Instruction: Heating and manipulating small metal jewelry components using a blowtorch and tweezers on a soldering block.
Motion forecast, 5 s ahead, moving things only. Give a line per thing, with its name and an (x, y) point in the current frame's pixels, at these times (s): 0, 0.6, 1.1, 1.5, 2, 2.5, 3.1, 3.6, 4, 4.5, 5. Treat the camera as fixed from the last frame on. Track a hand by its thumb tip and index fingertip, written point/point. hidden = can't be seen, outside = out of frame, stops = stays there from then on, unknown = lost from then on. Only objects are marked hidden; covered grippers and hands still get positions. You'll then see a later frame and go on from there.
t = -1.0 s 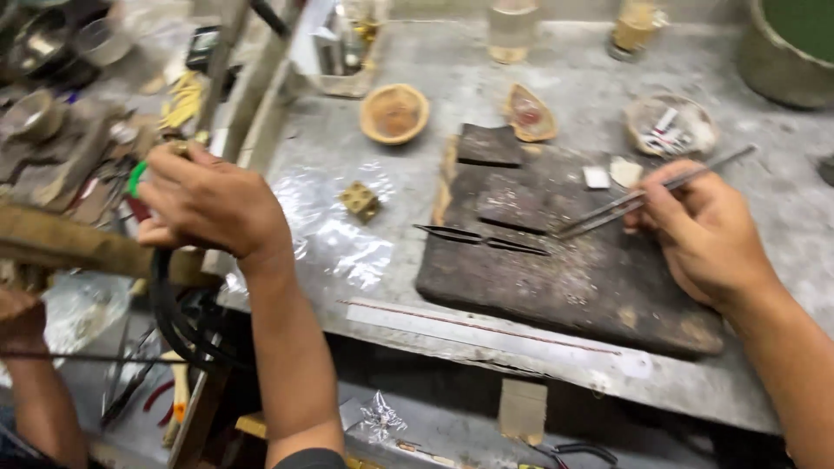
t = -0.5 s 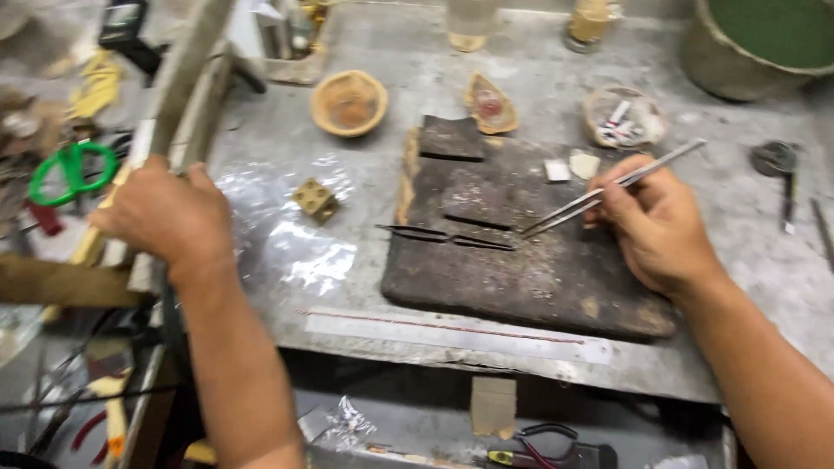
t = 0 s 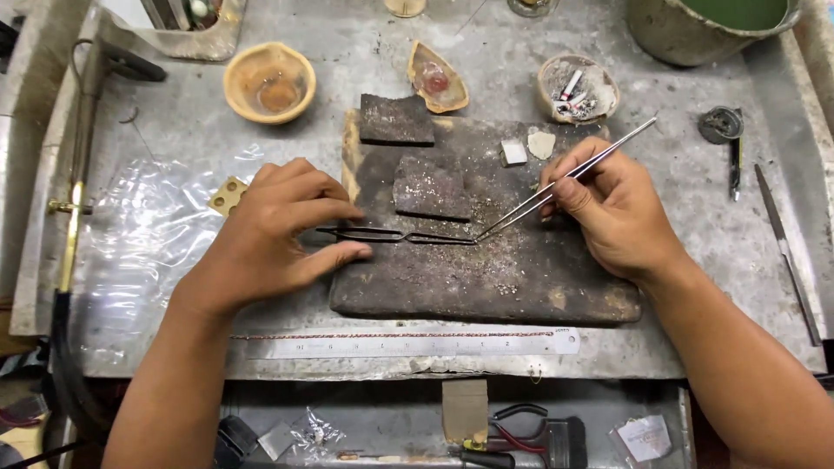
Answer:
long silver tweezers: (567, 179) (585, 169) (592, 168) (603, 165) (589, 200) (586, 204) (587, 184) (585, 187) (587, 185) (580, 191) (583, 193)
left hand: (370, 253)/(362, 221) (371, 241)/(365, 235) (371, 240)/(368, 233) (370, 239)/(365, 235) (371, 238)/(366, 234) (370, 238)/(366, 233) (369, 239)/(366, 231) (368, 238)/(365, 232) (375, 239)/(375, 229) stops
right hand: (558, 185)/(558, 182) (576, 172)/(575, 171) (581, 169)/(581, 169) (593, 165)/(594, 164) (574, 218)/(574, 209) (570, 222)/(571, 213) (571, 196)/(574, 189) (568, 200)/(573, 191) (569, 196)/(576, 186) (559, 202)/(570, 190) (556, 205)/(571, 192)

